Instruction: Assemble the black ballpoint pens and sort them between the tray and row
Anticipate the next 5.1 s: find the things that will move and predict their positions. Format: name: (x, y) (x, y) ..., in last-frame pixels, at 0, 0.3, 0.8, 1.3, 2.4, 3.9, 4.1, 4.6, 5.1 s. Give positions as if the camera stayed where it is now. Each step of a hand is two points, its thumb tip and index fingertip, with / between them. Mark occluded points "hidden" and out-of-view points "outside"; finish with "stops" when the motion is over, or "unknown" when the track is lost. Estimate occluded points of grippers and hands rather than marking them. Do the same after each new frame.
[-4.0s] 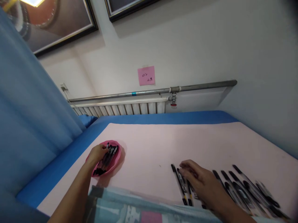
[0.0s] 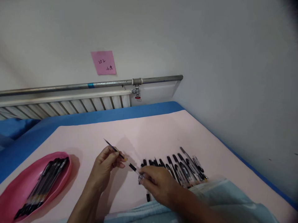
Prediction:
clear pen barrel with black grip: (140, 175) (140, 175) (140, 175) (140, 175) (146, 167) (142, 177) (142, 176) (141, 177) (132, 171)
thin black ink refill: (115, 150) (113, 149) (114, 150) (118, 151) (145, 164) hidden hidden hidden hidden
clear pen cap with black clip: hidden hidden hidden hidden (140, 173) (141, 167) stops
left hand: (119, 151)/(119, 153) (117, 151)/(117, 151) (118, 151)/(117, 152) (122, 154)/(123, 156) (133, 184)/(136, 184) (131, 156)/(131, 155) (130, 156)/(132, 155) (131, 156)/(132, 157) (120, 151)/(121, 150)
right hand: (142, 180)/(139, 179) (142, 179)/(137, 176) (143, 179)/(138, 178) (142, 179)/(138, 178) (146, 169)/(142, 165) (142, 179)/(137, 177) (141, 178)/(136, 177) (140, 179)/(136, 180) (139, 186)/(139, 177)

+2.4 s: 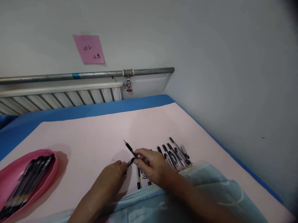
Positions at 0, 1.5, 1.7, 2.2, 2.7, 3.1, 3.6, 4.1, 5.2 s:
clear pen barrel with black grip: (137, 157) (132, 167) (133, 167) (132, 168) (123, 162) (125, 157) (127, 155) (127, 154) (137, 144)
clear pen cap with black clip: (130, 164) (128, 157) stops
left hand: (124, 174)/(127, 174) (121, 148)/(122, 147) (120, 148)/(122, 147) (121, 148)/(123, 149) (110, 144)/(111, 143) (110, 144)/(110, 143) (111, 144)/(111, 144) (112, 144)/(111, 144) (127, 155)/(127, 152)
right hand: (136, 160)/(133, 156) (132, 169)/(127, 168) (132, 168)/(127, 167) (131, 169)/(127, 170) (130, 176)/(130, 167) (133, 163)/(131, 159) (134, 161)/(133, 159) (135, 158)/(136, 163) (142, 149)/(143, 155)

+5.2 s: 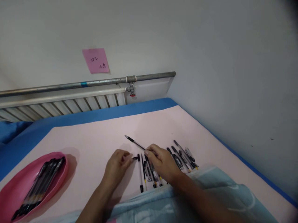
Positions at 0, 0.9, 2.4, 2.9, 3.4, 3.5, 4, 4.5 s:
clear pen barrel with black grip: (141, 147) (134, 156) hidden hidden hidden hidden hidden hidden
clear pen cap with black clip: (133, 159) (111, 145) hidden hidden hidden hidden hidden hidden
clear pen barrel with black grip: (140, 173) (140, 173) (140, 173) (140, 173) (143, 154) (146, 152) (149, 149) (143, 160)
thin black ink refill: (144, 173) (144, 173) (144, 173) (144, 173) (144, 173) (144, 173) (139, 165) (120, 146)
left hand: (132, 157)/(132, 155) (111, 146)/(112, 144) unknown
right hand: (146, 151)/(147, 157) (140, 160)/(142, 166) (137, 161)/(136, 165) (146, 153)/(144, 155) (142, 160)/(142, 160) (145, 157)/(144, 157) (147, 155)/(146, 152) (143, 166)/(140, 163)

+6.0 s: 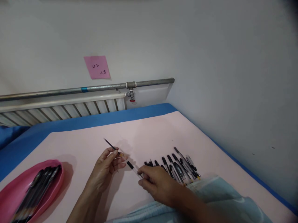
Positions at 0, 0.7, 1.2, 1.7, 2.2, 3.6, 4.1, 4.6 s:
clear pen barrel with black grip: (139, 175) (139, 174) (139, 171) (144, 164) (146, 162) (140, 170) (139, 172) (138, 172)
thin black ink refill: (115, 149) (116, 149) (121, 152) (142, 161) (145, 159) hidden hidden hidden
left hand: (119, 151)/(117, 149) (120, 151)/(118, 149) (126, 154)/(125, 153) (131, 163)/(130, 168) (151, 193)/(154, 195) (122, 162)/(123, 160) (125, 159)/(124, 159) (126, 156)/(126, 158)
right hand: (142, 181)/(137, 178) (142, 180)/(139, 179) (143, 177)/(142, 180) (144, 169)/(141, 166) (147, 165)/(143, 161) (145, 175)/(140, 174) (143, 177)/(138, 177) (140, 177)/(136, 171)

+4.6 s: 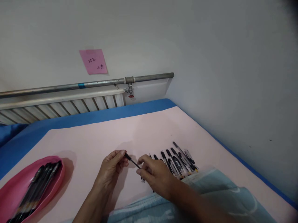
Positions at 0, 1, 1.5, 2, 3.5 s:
clear pen barrel with black grip: (138, 166) (132, 158) (132, 157) (133, 159) (141, 158)
clear pen cap with black clip: (144, 175) (144, 175) (144, 175) (144, 175) (125, 158)
left hand: (126, 151)/(125, 152) (117, 148)/(117, 148) (118, 148)/(117, 149) (118, 148)/(117, 150) (126, 157)/(125, 159)
right hand: (140, 170)/(136, 165) (140, 167)/(140, 164) (141, 164)/(142, 167) (140, 166)/(142, 166) (144, 160)/(142, 163)

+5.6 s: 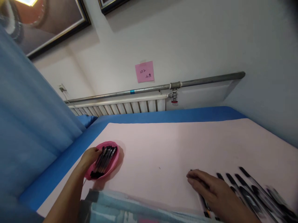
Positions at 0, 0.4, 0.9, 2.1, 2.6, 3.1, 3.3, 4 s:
clear pen barrel with black grip: (203, 203) (203, 203) (203, 203) (219, 170) (216, 171) (213, 172) (211, 172) (194, 187)
thin black ink refill: hidden (207, 197) (207, 197) (195, 197) (172, 188) (161, 181) (161, 179) (166, 152)
clear pen cap with black clip: hidden (203, 188) (203, 188) (199, 181) (192, 173) stops
right hand: (190, 178)/(188, 181) (213, 167)/(208, 169) (222, 167)/(215, 168) (216, 167)/(219, 176) (213, 168)/(216, 176) (210, 169)/(213, 178) (208, 170)/(212, 179) (193, 188)/(196, 195)

